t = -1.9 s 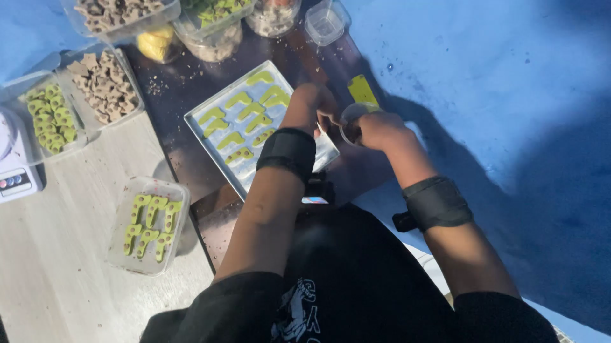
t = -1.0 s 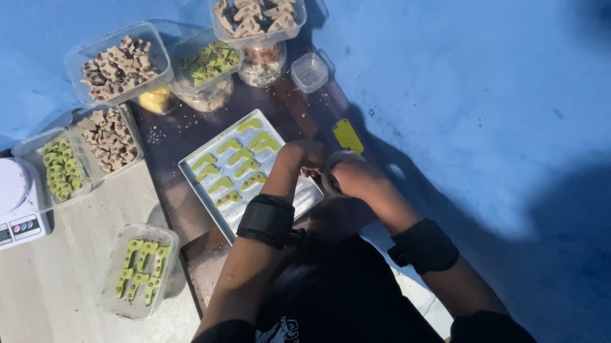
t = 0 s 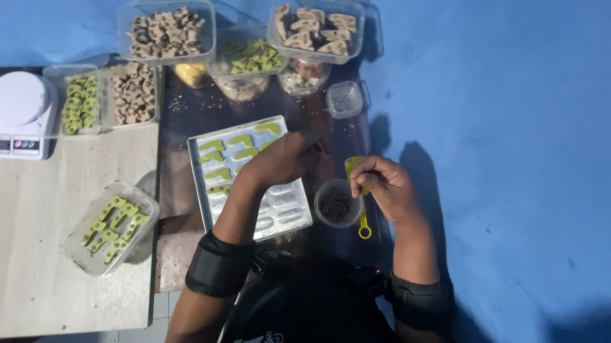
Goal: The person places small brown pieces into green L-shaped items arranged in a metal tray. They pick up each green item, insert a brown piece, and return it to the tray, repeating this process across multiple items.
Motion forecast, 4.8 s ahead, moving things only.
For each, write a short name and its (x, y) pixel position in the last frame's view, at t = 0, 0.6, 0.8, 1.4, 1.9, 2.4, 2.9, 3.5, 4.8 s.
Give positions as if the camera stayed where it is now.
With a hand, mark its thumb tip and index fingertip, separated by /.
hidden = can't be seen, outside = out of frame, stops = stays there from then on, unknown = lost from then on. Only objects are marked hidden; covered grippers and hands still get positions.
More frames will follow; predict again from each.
pinch of small brown chocolate chips: hidden hidden hidden hidden (325, 165) (194, 168) (106, 172) (68, 167) (245, 176)
left hand: (319, 163)/(321, 151) (313, 164)/(321, 154) (314, 167)/(322, 157) (325, 176)/(340, 162) (312, 174)/(312, 158) (168, 193)/(164, 163) (86, 185)/(74, 167) (70, 178)/(60, 164) (242, 188)/(243, 180)
right hand: (358, 177)/(355, 179) (354, 173)/(353, 167) (353, 173)/(352, 168) (374, 182)/(367, 180) (335, 165)/(334, 160) (221, 172)/(223, 171) (134, 184)/(131, 176) (129, 236)/(138, 162) (266, 184)/(267, 166)

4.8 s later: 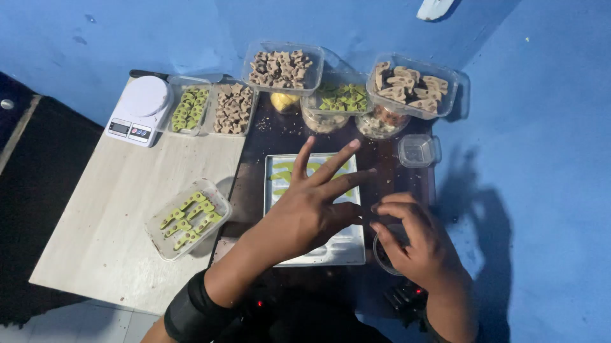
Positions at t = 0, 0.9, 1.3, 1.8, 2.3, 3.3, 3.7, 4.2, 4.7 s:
small round plastic cup of chocolate chips: (393, 250) (393, 250) (393, 250) (393, 250) (388, 239) (394, 223) stops
pinch of small brown chocolate chips: (362, 214) (372, 218) (361, 215) (323, 205) (314, 219) (356, 240) (348, 260) (332, 261) (314, 224)
left hand: (357, 225)/(359, 218) (367, 230)/(373, 215) (354, 225)/(358, 212) (316, 214)/(322, 202) (310, 224)/(309, 217) (351, 245)/(353, 238) (342, 271)/(348, 258) (328, 266)/(335, 254) (308, 228)/(315, 221)
right hand: (374, 225)/(381, 209) (372, 223)/(378, 215) (361, 222)/(369, 206) (342, 236)/(354, 185) (369, 263)/(387, 218) (369, 267)/(380, 249) (352, 262)/(355, 258) (335, 261)/(336, 261) (327, 243)/(334, 224)

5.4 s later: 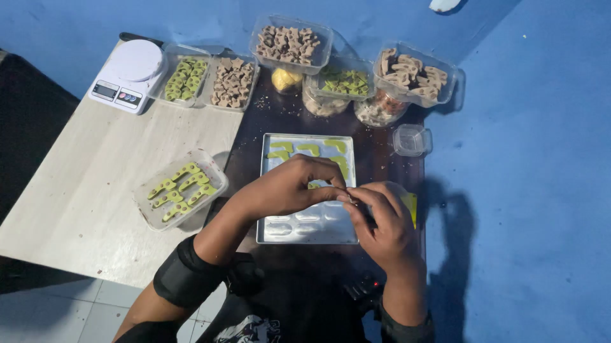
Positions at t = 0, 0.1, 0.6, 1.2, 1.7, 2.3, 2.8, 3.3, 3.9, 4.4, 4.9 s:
pinch of small brown chocolate chips: (347, 193) (352, 194) (364, 185) (364, 180) (370, 185) (365, 178) (358, 185) (356, 187) (357, 192) (358, 182) (342, 189)
left hand: (344, 201)/(343, 194) (349, 201)/(346, 194) (366, 188)/(359, 187) (364, 183)/(361, 182) (367, 188)/(366, 187) (357, 182)/(362, 181) (354, 192)/(355, 189) (351, 185)/(351, 186) (354, 197)/(357, 189) (353, 189)/(353, 184) (340, 190)/(333, 195)
right hand: (346, 203)/(352, 189) (350, 205)/(358, 188) (356, 213)/(363, 193) (365, 213)/(375, 169) (366, 195)/(376, 182) (360, 185)/(368, 177) (356, 192)/(362, 181) (355, 196)/(362, 189) (352, 198)/(363, 190) (359, 201)/(369, 180) (355, 218)/(362, 196)

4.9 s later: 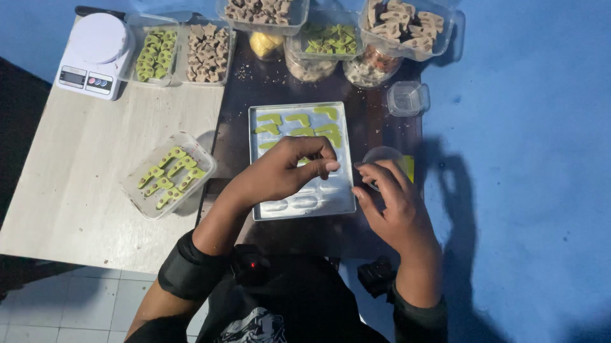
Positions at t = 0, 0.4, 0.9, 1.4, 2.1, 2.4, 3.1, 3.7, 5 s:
pinch of small brown chocolate chips: (337, 163) (313, 153) (241, 148) (234, 142) (314, 140) (324, 139) (297, 143) (297, 146) hidden
left hand: (336, 165)/(328, 170) (305, 156)/(310, 156) (240, 156)/(238, 144) (228, 146)/(232, 137) (308, 141)/(312, 137) (317, 143)/(325, 136) (293, 147)/(296, 143) (296, 149)/(299, 146) (295, 152)/(297, 151)
right hand: (353, 191)/(359, 168) (315, 187)/(317, 154) (256, 171)/(257, 135) (265, 166)/(269, 130) (355, 188)/(371, 155) (348, 190)/(360, 156) (318, 196)/(331, 151) (314, 168)/(330, 130) (316, 171)/(330, 134)

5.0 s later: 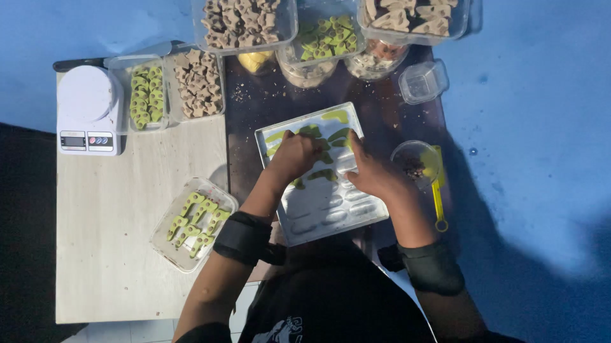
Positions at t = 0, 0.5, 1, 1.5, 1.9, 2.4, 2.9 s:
left hand: (318, 155)/(320, 153) (322, 159)/(321, 151) (319, 153)/(319, 144) (321, 156)/(320, 148) (320, 154)/(320, 147) (321, 169)/(321, 156) (318, 170)/(317, 152)
right hand: (346, 175)/(353, 131) (345, 176)/(352, 130) (346, 175)/(354, 129) (344, 172)/(351, 126) (345, 173)/(353, 128) (345, 175)/(352, 130) (353, 190)/(359, 143)

